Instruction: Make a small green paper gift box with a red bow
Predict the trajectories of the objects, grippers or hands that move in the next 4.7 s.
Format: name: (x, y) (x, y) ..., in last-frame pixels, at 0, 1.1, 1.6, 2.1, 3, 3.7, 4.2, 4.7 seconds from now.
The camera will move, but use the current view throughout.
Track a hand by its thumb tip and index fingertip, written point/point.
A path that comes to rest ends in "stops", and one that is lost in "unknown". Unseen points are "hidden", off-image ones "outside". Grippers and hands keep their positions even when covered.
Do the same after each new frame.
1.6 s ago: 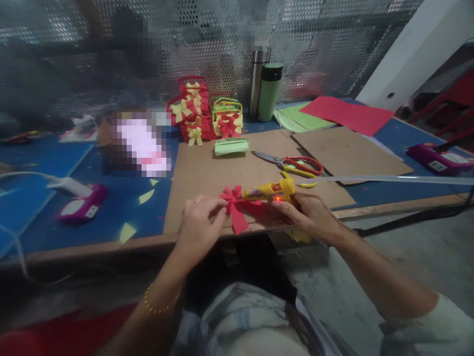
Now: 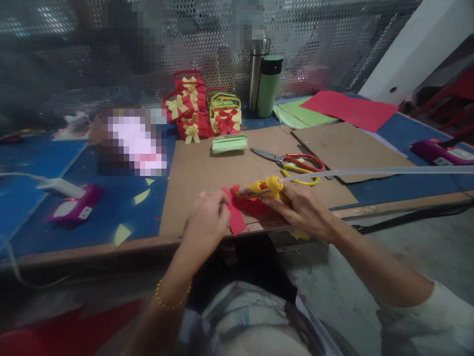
yellow hot glue gun: (267, 188) (268, 187) (270, 188) (270, 188) (274, 189) (296, 183) (297, 182) (293, 188)
red paper bow: (236, 203) (236, 203) (235, 203) (236, 203) (237, 201) (239, 203) (240, 202) (226, 203)
left hand: (221, 206)/(228, 209) (221, 206)/(228, 207) (222, 206)/(227, 206) (222, 205)/(228, 206) (248, 229)/(246, 218) (214, 221)/(226, 224) (230, 225)/(240, 228) (199, 224)/(212, 219)
right hand: (263, 198)/(276, 204) (265, 198)/(276, 203) (267, 198)/(279, 204) (266, 198)/(278, 204) (271, 199)/(285, 206) (291, 195)/(305, 206) (290, 194)/(296, 202) (286, 200)/(297, 210)

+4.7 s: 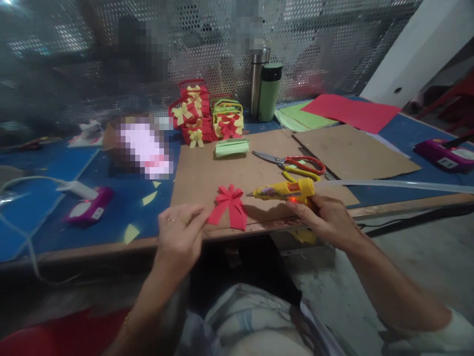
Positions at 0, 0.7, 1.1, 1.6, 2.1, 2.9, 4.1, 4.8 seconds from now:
yellow hot glue gun: (293, 189) (293, 188) (287, 189) (287, 188) (263, 188) (265, 189) stops
left hand: (204, 223)/(216, 218) (247, 226)/(245, 214) (239, 218)/(239, 222) (234, 217)/(236, 219) (237, 220)/(240, 222) (233, 195)/(232, 201) (242, 217)/(234, 212) (228, 215)/(232, 212)
right hand: (286, 200)/(298, 210) (287, 198)/(298, 211) (282, 201)/(291, 210) (282, 200)/(290, 209) (261, 199)/(276, 208) (265, 199)/(271, 204) (264, 195)/(279, 204) (266, 195)/(284, 205)

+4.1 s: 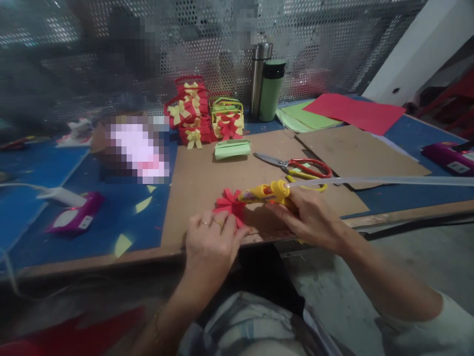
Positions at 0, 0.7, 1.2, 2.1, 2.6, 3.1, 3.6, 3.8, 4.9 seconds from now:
left hand: (245, 227)/(236, 220) (229, 224)/(233, 221) (229, 212)/(237, 212) (228, 213)/(231, 210) (228, 212)/(233, 210) (227, 211)/(234, 213) (228, 211)/(235, 213) (227, 211)/(235, 213) (218, 216)/(230, 213)
right hand: (269, 203)/(285, 213) (271, 203)/(291, 214) (270, 203)/(282, 212) (270, 202)/(281, 210) (269, 201)/(282, 209) (265, 203)/(279, 208) (264, 204)/(273, 205) (265, 204)/(271, 204) (274, 197)/(288, 208)

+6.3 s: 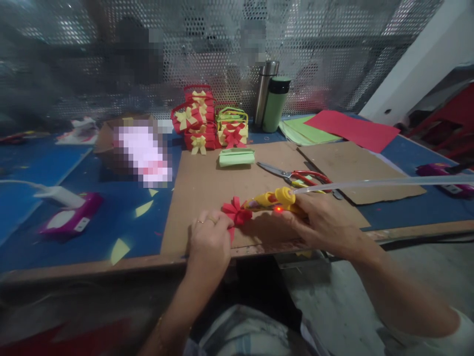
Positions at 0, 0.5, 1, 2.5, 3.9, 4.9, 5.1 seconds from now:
yellow hot glue gun: (277, 199) (277, 200) (288, 195) (280, 201) (286, 189) (287, 193) (292, 194)
red paper bow: (236, 214) (234, 214) (231, 214) (235, 219) (243, 219) stops
left hand: (220, 226)/(233, 231) (220, 231)/(234, 225) (239, 257)/(230, 226) (232, 249)/(227, 232) (249, 250)/(241, 230) (249, 248)/(242, 233) (248, 246)/(243, 234)
right hand: (279, 208)/(295, 220) (279, 209)/(293, 220) (285, 202)/(308, 216) (277, 211)/(302, 225) (283, 201)/(300, 208) (284, 206)/(307, 214) (287, 206)/(308, 214)

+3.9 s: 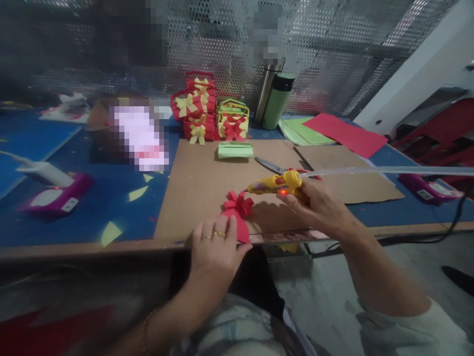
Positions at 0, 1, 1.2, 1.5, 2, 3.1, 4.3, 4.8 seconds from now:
yellow hot glue gun: (282, 183) (283, 187) (287, 188) (291, 189) (281, 187) (270, 183) (268, 182) (273, 179)
left hand: (242, 240)/(235, 220) (242, 237)/(236, 223) (241, 235)/(237, 224) (242, 232)/(238, 223) (254, 238)/(237, 214) (256, 237)/(237, 214) (255, 237)/(237, 214) (252, 236)/(238, 213)
right hand: (278, 194)/(293, 202) (278, 199)/(299, 208) (281, 200)/(300, 208) (285, 200)/(301, 209) (279, 196)/(295, 205) (269, 192)/(282, 198) (268, 193)/(277, 196) (272, 191)/(281, 194)

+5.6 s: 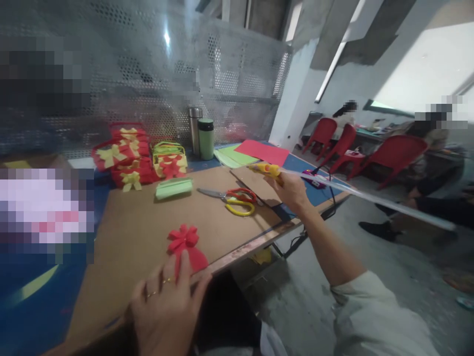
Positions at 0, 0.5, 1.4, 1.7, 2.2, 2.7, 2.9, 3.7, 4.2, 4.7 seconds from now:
yellow hot glue gun: (270, 172) (268, 184) (255, 191) stops
left hand: (199, 270)/(188, 250) (207, 272)/(187, 256) (211, 271)/(190, 253) (212, 271)/(190, 254) (209, 272)/(191, 254) stops
right hand: (266, 176)/(270, 180) (278, 182)/(273, 177) (202, 223)/(190, 231) (193, 229)/(188, 233) (193, 239)/(190, 239) (194, 242)/(191, 243) (193, 242)/(190, 243) (189, 242)/(189, 242) (192, 240)/(186, 246) (191, 238)/(190, 247)

